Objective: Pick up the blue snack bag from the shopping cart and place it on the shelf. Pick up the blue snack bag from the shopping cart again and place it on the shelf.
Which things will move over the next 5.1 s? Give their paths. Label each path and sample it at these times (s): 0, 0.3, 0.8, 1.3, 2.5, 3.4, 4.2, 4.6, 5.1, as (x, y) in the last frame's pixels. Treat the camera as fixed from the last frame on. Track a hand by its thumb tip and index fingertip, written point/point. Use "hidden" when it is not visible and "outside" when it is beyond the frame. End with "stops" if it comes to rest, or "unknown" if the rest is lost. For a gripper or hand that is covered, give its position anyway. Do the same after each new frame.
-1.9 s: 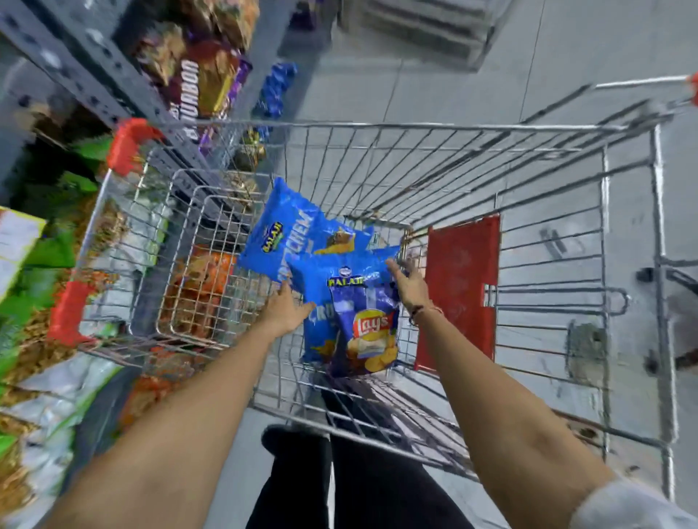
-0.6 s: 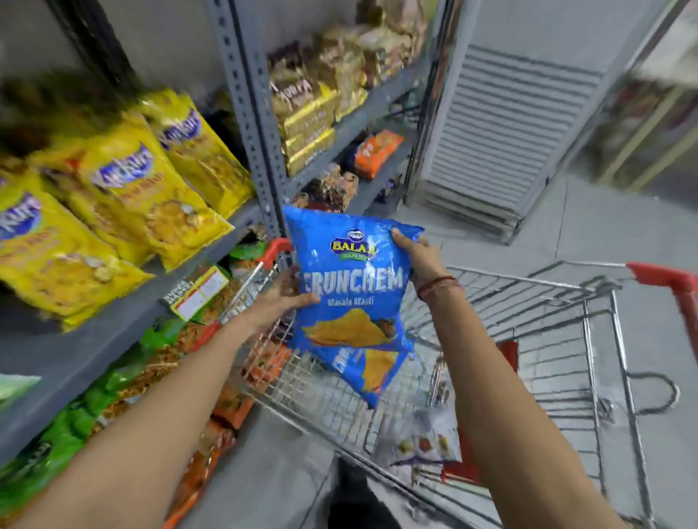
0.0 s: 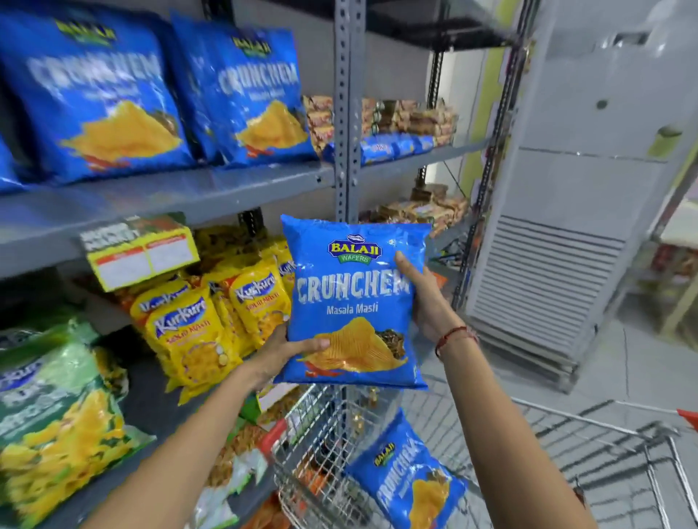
blue Balaji Crunchem snack bag: (354, 302) (305, 234) (135, 69) (114, 110) hidden hidden hidden (109, 105) (109, 105)
blue Balaji Crunchem snack bag: (406, 478) (406, 478) (406, 478) (406, 478) (406, 478) (395, 474) (382, 378) (334, 268) outside
left hand: (329, 349)/(328, 321) (280, 283)/(282, 259) (111, 128)/(86, 103) (94, 135)/(72, 129) (381, 433)/(371, 433) (361, 448)/(374, 459) (353, 353)/(353, 353) (314, 253)/(302, 236) outside
right hand: (389, 253)/(384, 256) (341, 181)/(346, 169) (174, 1)/outside (130, 41)/(184, 56) (432, 433)/(444, 434) (404, 475)/(408, 460) (397, 393)/(399, 379) (356, 284)/(362, 261) (25, 60)/(100, 58)

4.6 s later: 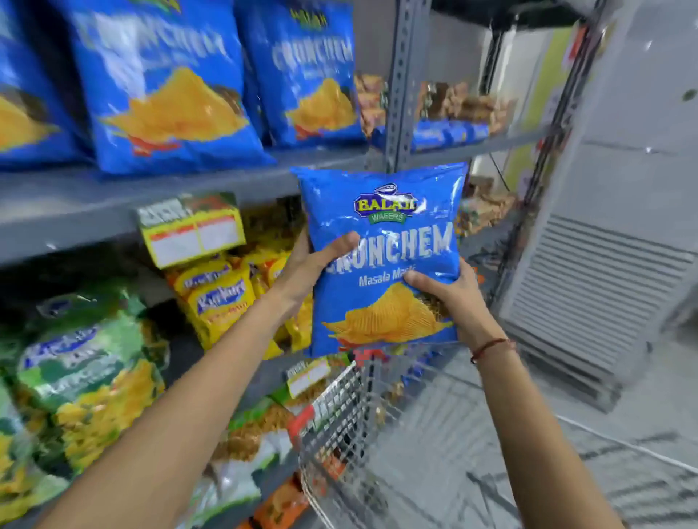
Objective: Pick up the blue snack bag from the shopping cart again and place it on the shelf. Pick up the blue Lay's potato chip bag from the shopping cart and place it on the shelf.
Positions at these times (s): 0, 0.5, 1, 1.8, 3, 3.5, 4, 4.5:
blue Balaji Crunchem snack bag: (384, 262) (64, 16) outside outside stops
dark blue Lay's chip bag: hidden hidden hidden hidden outside outside outside (441, 469)
left hand: (366, 244)/(352, 225) outside outside (288, 216)/(279, 190) outside outside (415, 514)/(413, 494) (403, 514)/(396, 514)
right hand: (404, 279)/(411, 256) (97, 23)/(166, 26) outside/(8, 62) (347, 236)/(355, 232) outside outside outside (437, 475)/(443, 472)

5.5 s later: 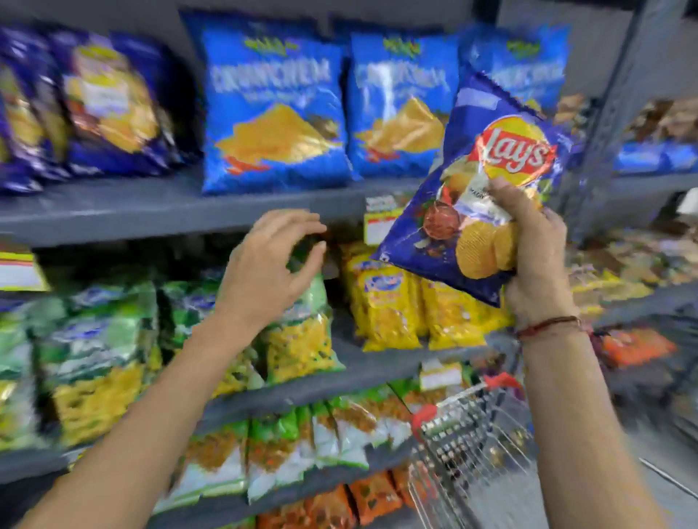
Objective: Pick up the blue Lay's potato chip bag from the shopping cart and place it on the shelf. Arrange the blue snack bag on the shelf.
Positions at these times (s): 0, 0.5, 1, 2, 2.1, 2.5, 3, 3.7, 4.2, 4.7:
blue Balaji Crunchem snack bag: (275, 111) (275, 111) (275, 111) (275, 111) (275, 111) (275, 111) (275, 111) (271, 108) (271, 100) (272, 96)
dark blue Lay's chip bag: (480, 191) (237, 77) (99, 106) (92, 114) (91, 113) (91, 111) stops
left hand: (318, 243)/(319, 232) (149, 198)/(118, 170) (109, 210)/(83, 197) (107, 212)/(85, 205) (107, 211)/(84, 205) (70, 175)/(40, 154) (73, 191)/(40, 146) (266, 139)/(254, 133) (269, 139)/(235, 119) (272, 142)/(204, 100)
right hand: (487, 185)/(484, 183) (222, 52)/(250, 69) (72, 82)/(98, 94) (67, 88)/(129, 107) (62, 84)/(129, 102) (76, 89)/(141, 105) (116, 163)/(146, 133) (309, 117)/(324, 120) (294, 104)/(323, 112) (295, 105)/(330, 90)

